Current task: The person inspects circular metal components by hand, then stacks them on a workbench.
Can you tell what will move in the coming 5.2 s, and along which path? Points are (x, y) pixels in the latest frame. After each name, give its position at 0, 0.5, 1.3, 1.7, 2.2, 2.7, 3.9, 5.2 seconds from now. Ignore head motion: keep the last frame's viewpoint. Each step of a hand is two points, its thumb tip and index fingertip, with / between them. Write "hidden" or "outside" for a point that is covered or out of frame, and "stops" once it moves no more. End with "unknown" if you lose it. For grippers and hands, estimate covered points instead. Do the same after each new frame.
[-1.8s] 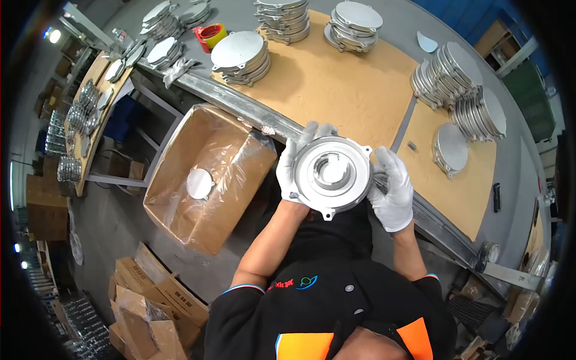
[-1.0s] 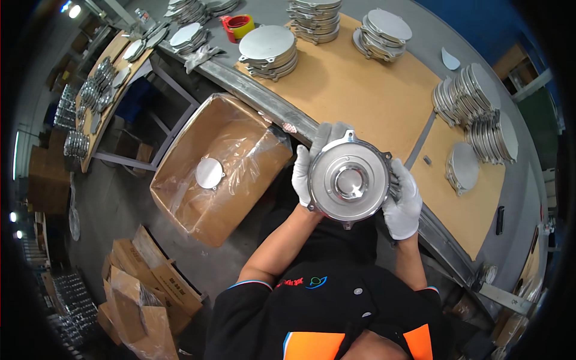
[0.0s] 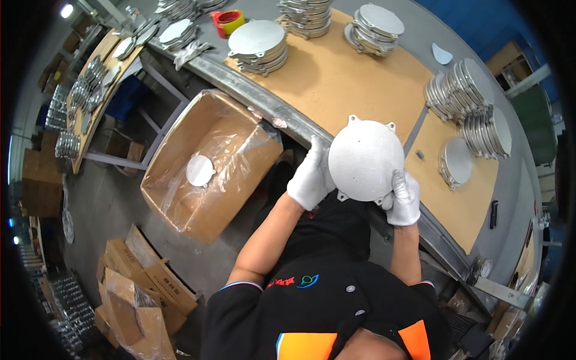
round metal cover with lugs: (366, 161) (363, 160) (348, 151) (323, 48) outside outside stops
round metal cover with lugs: (458, 159) (458, 159) (458, 159) (458, 159) (458, 159) (457, 156) (374, 161) (328, 169)
left hand: (316, 134)/(352, 136) (315, 136)/(353, 133) (301, 128)/(340, 125) (310, 31)/(304, 27) outside (352, 42)/(356, 24) (319, 132)/(368, 141) (299, 165)/(341, 161)
right hand: (401, 169)/(382, 168) (409, 164)/(379, 171) (353, 229)/(346, 223) (446, 181)/(440, 177) (439, 191)/(451, 178) (445, 168)/(466, 166) (415, 148)/(421, 143) (333, 214)/(345, 194)

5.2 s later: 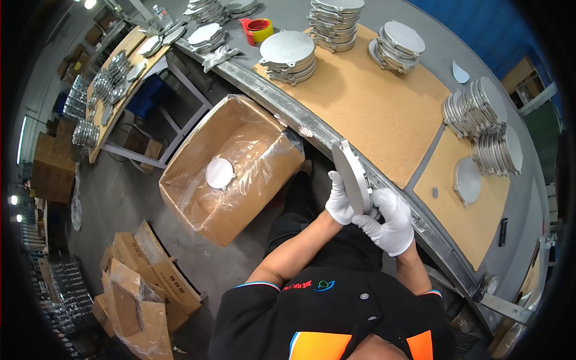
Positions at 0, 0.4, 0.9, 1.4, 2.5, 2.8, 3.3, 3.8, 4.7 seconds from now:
round metal cover with lugs: (352, 177) (362, 186) (381, 186) (372, 178) (372, 184) (373, 183) (372, 181) (378, 166) outside
left hand: (322, 173)/(362, 172) (333, 196)/(355, 173) (352, 157)/(383, 174) (339, 149)/(364, 158) (333, 147)/(368, 148) (328, 147)/(366, 143) (330, 146)/(368, 144) (338, 145)/(352, 137) outside
right hand: (353, 220)/(366, 203) (372, 207)/(382, 188) (392, 190)/(374, 187) (414, 184)/(398, 181) (404, 193)/(410, 173) (397, 192)/(421, 168) (395, 192)/(417, 168) (390, 193)/(398, 175) (443, 185)/(442, 180)

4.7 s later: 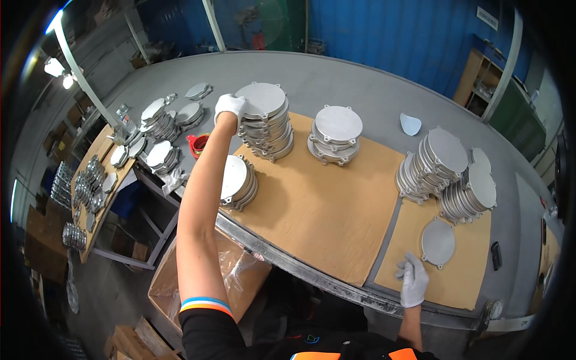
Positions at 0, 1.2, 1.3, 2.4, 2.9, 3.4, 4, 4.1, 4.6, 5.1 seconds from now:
round metal cover with lugs: (438, 242) (433, 230) (433, 230) (348, 270) (349, 259) stops
small gray sanding pad: (401, 272) (401, 272) (401, 272) (401, 272) (396, 264) (351, 241) hidden hidden hidden hidden
left hand: (243, 97)/(239, 101) (328, 221)/(322, 199) (331, 228)/(324, 206) (307, 247)/(341, 246) (341, 261)/(346, 239) (344, 259)/(345, 239) stops
right hand: (408, 263)/(408, 255) (422, 249)/(453, 226) (426, 247)/(457, 227) (415, 262)/(419, 252) (396, 261)/(399, 259) (359, 239)/(359, 231) (350, 244)/(348, 237) (351, 243)/(349, 237) (352, 243)/(352, 240) (349, 247)/(350, 244)

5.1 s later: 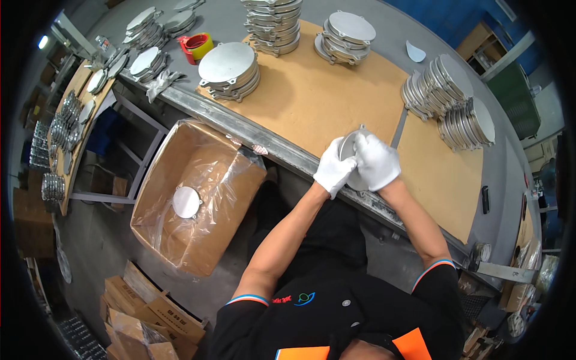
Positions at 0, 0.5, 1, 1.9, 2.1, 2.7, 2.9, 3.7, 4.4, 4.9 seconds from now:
small gray sanding pad: hidden hidden hidden hidden hidden hidden hidden hidden (406, 118) (393, 123)
right hand: (360, 144)/(362, 141) (358, 145)/(359, 142) (361, 141)/(364, 139) (363, 141)/(364, 140) (362, 145)/(363, 142) (361, 144)/(362, 142) (360, 144)/(360, 143) (359, 139)/(361, 140) (412, 117)/(409, 110) (393, 127)/(395, 121)

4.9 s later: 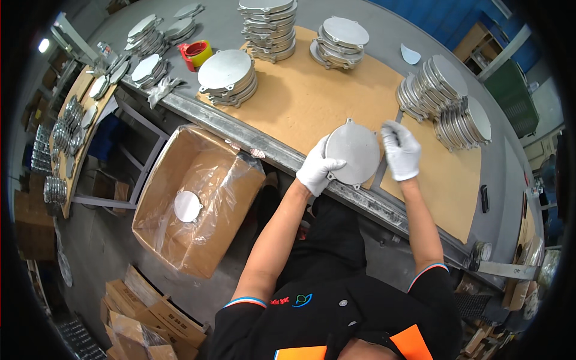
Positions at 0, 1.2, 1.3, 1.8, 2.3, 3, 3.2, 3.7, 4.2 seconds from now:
round metal cover with lugs: (352, 154) (350, 156) (351, 154) (354, 152) (347, 151) (345, 149) (348, 151) (348, 150) (342, 145)
small gray sanding pad: (385, 125) hidden hidden hidden hidden hidden (388, 148) (393, 132) (398, 118)
left hand: (346, 165)/(345, 134) (346, 163)/(342, 136) (346, 162)/(342, 136) (347, 161)/(342, 135) (338, 169)/(340, 132) (305, 131)/(338, 128) (327, 137)/(339, 133) (326, 136)/(338, 135) (307, 132)/(331, 128)
right hand: (386, 129)/(388, 123) (340, 138)/(342, 132) (343, 134)/(345, 128) (354, 121)/(354, 119) (396, 105)/(391, 102) (423, 158)/(425, 154) (390, 154)/(394, 147) (353, 148)/(345, 152) (404, 120)/(397, 115)

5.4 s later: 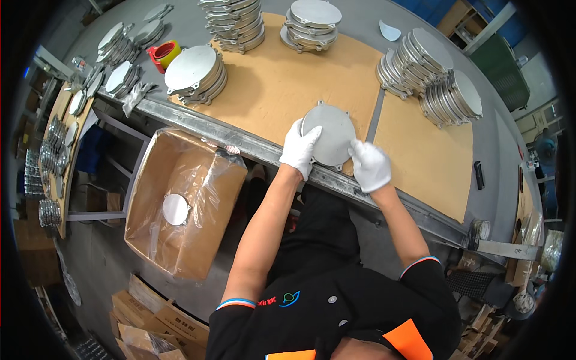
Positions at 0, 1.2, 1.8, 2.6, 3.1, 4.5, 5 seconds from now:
round metal cover with lugs: (328, 135) (333, 135) (329, 135) (332, 134) (328, 135) (296, 104) (297, 146)
left hand: (322, 127)/(315, 118) (325, 127)/(318, 117) (323, 128)/(315, 118) (325, 127)/(317, 116) (323, 126)/(316, 117) (301, 122)/(309, 101) (254, 149)/(273, 130)
right hand: (354, 150)/(356, 147) (357, 145)/(358, 145) (355, 150)/(357, 153) (357, 143)/(359, 145) (353, 147)/(353, 144) (431, 156)/(438, 148) (337, 186)/(341, 160)

